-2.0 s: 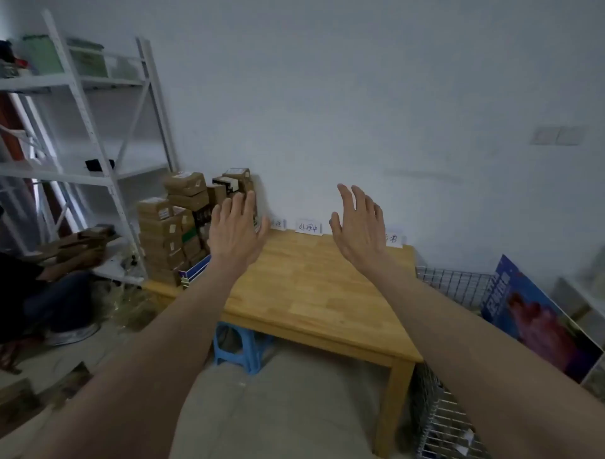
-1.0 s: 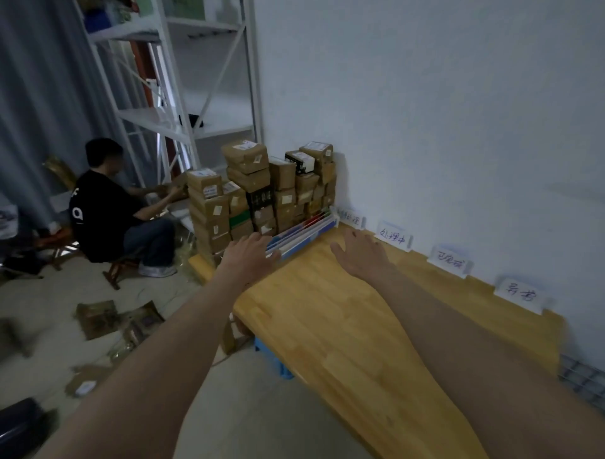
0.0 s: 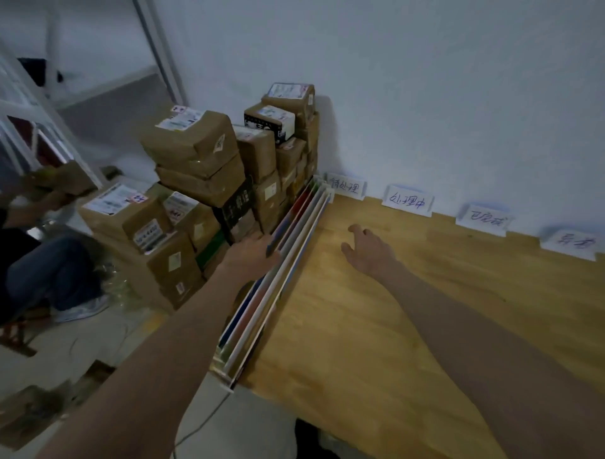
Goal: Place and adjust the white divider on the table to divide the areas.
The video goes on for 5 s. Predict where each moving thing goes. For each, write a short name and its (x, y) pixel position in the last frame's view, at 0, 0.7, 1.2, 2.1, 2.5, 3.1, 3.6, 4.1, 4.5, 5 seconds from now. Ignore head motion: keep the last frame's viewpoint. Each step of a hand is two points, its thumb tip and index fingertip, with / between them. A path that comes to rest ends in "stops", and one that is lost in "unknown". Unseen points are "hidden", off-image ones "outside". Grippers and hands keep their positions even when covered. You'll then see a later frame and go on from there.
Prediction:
white divider strip: (288, 274) (288, 274) (295, 271) (316, 267) (339, 268) (383, 302) (486, 362) outside outside outside
white divider strip with colored side: (281, 271) (281, 271) (284, 271) (286, 265) (289, 258) (312, 264) (379, 298) (462, 331) (510, 322) (539, 326)
left hand: (280, 250)/(274, 244) (280, 260)/(282, 256) (280, 273)/(282, 261) (282, 268)/(284, 253) (285, 258)/(287, 244) (309, 267)/(312, 251) (379, 302)/(381, 286) (469, 340)/(469, 320) (519, 330)/(517, 310) (550, 331)/(544, 314)
right hand: (343, 242)/(350, 229) (307, 259)/(316, 254) (287, 267)/(298, 265) (308, 264)/(320, 259) (331, 261)/(346, 254) (375, 299)/(391, 294) (483, 361)/(501, 357) outside outside outside

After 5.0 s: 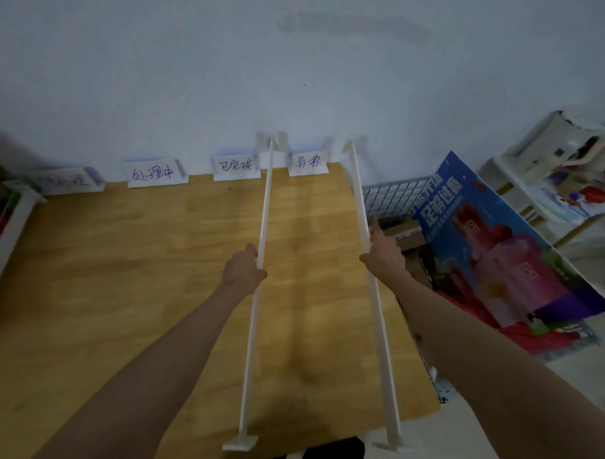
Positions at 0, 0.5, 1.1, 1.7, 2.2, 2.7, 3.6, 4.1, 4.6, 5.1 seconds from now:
white divider strip: (368, 256) (375, 253) (376, 257) (377, 267) (380, 273) (381, 270) (380, 259) (370, 247) stops
white divider strip with colored side: (260, 268) (286, 274) (289, 279) (291, 280) (287, 287) (289, 283) (287, 263) stops
left hand: (261, 272)/(256, 257) (290, 279)/(281, 266) (293, 281)/(285, 269) (301, 287)/(285, 274) (294, 302)/(283, 283) (296, 299)/(285, 280) (288, 282)/(271, 277) (187, 289)/(172, 278) outside outside
right hand: (363, 256)/(376, 236) (375, 254)/(379, 238) (374, 256)/(378, 242) (375, 269)/(384, 257) (382, 279)/(384, 266) (383, 280)/(385, 266) (379, 263)/(387, 248) (296, 240)/(294, 219) (121, 315)/(125, 285) (9, 319)/(20, 295)

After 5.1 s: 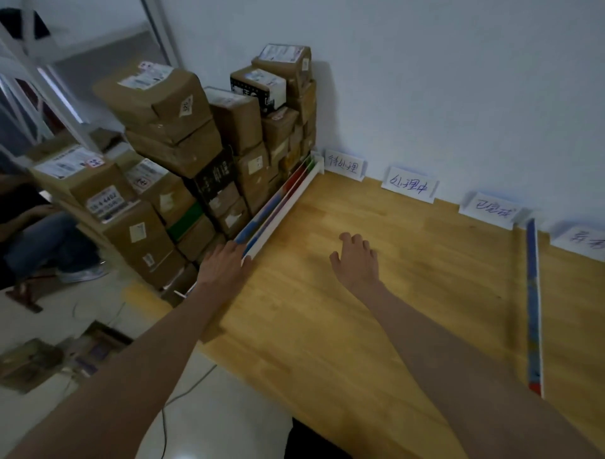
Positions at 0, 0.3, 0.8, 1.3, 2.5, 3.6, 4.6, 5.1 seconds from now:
white divider strip with colored side: (260, 243) (260, 243) (260, 243) (258, 266) (363, 311) (423, 312) (415, 313) (417, 314)
white divider strip with colored side: (255, 239) (255, 239) (255, 239) (247, 257) (272, 279) (326, 269) (325, 266) (321, 266)
left hand: (249, 254)/(246, 246) (244, 242)/(244, 241) (238, 257)/(248, 243) (240, 256)/(252, 243) (261, 301)/(263, 278) (316, 284)/(320, 268) (313, 303)/(309, 274) (297, 309)/(305, 284)
right hand: (336, 252)/(343, 239) (315, 248)/(323, 240) (267, 266)/(278, 264) (240, 272)/(247, 276) (349, 348)/(359, 336) (415, 336)/(426, 327) (395, 345)/(415, 341) (394, 365)/(408, 348)

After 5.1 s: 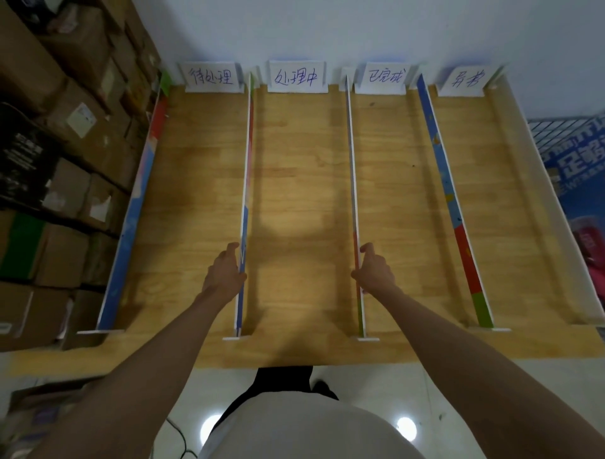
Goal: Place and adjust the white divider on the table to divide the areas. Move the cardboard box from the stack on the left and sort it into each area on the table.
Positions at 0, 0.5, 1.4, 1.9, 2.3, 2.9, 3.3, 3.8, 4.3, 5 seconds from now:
white divider strip with colored side: (355, 216) (351, 200) stops
white divider strip with colored side: (133, 210) (133, 210) (135, 214) (144, 217) stops
left hand: (242, 273)/(237, 243) (214, 262)/(202, 245) (115, 238)/(114, 224) (130, 240)/(126, 214) (129, 241)/(127, 220) (125, 251)/(122, 224) (125, 252)/(123, 226) (127, 219)/(116, 201) (58, 286)/(60, 274) outside
right hand: (355, 274)/(361, 253) (345, 259)/(357, 239) (228, 249)/(243, 235) (241, 250)/(247, 234) (240, 252)/(246, 235) (245, 245)/(250, 230) (245, 247)/(247, 233) (227, 214)/(241, 198) (190, 254)/(205, 226) outside

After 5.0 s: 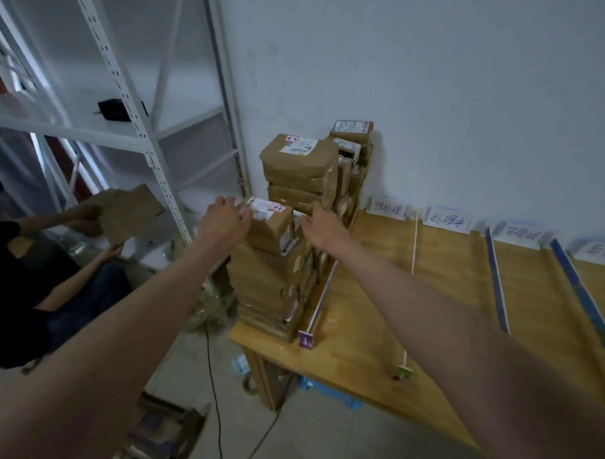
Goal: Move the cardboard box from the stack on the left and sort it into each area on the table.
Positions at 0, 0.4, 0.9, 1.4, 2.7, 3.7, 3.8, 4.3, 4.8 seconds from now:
small cardboard box with white labels: (268, 224) (266, 219) (301, 219) (426, 286) outside outside outside (590, 267) (592, 266)
left hand: (249, 206)/(234, 199) (244, 205)/(237, 206) (278, 194)/(280, 190) (372, 258)/(362, 247) outside (584, 271)/(564, 265) (578, 269)/(560, 263) (561, 269)/(544, 263) (578, 250)/(559, 245)
right hand: (303, 213)/(307, 208) (285, 208)/(294, 209) (313, 214)/(319, 220) (448, 286)/(440, 296) outside outside outside outside outside

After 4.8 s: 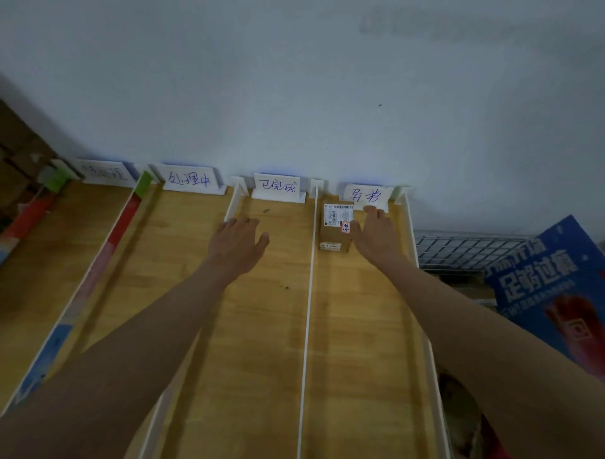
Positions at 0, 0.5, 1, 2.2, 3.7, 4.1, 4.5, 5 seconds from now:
larger cardboard box with shipping label: outside outside outside outside outside outside outside (385, 427)
left hand: (265, 234)/(256, 223) (104, 273)/(99, 249) outside outside outside outside outside (260, 396)/(260, 337)
right hand: (355, 220)/(366, 210) (224, 237)/(242, 199) outside outside outside outside outside outside

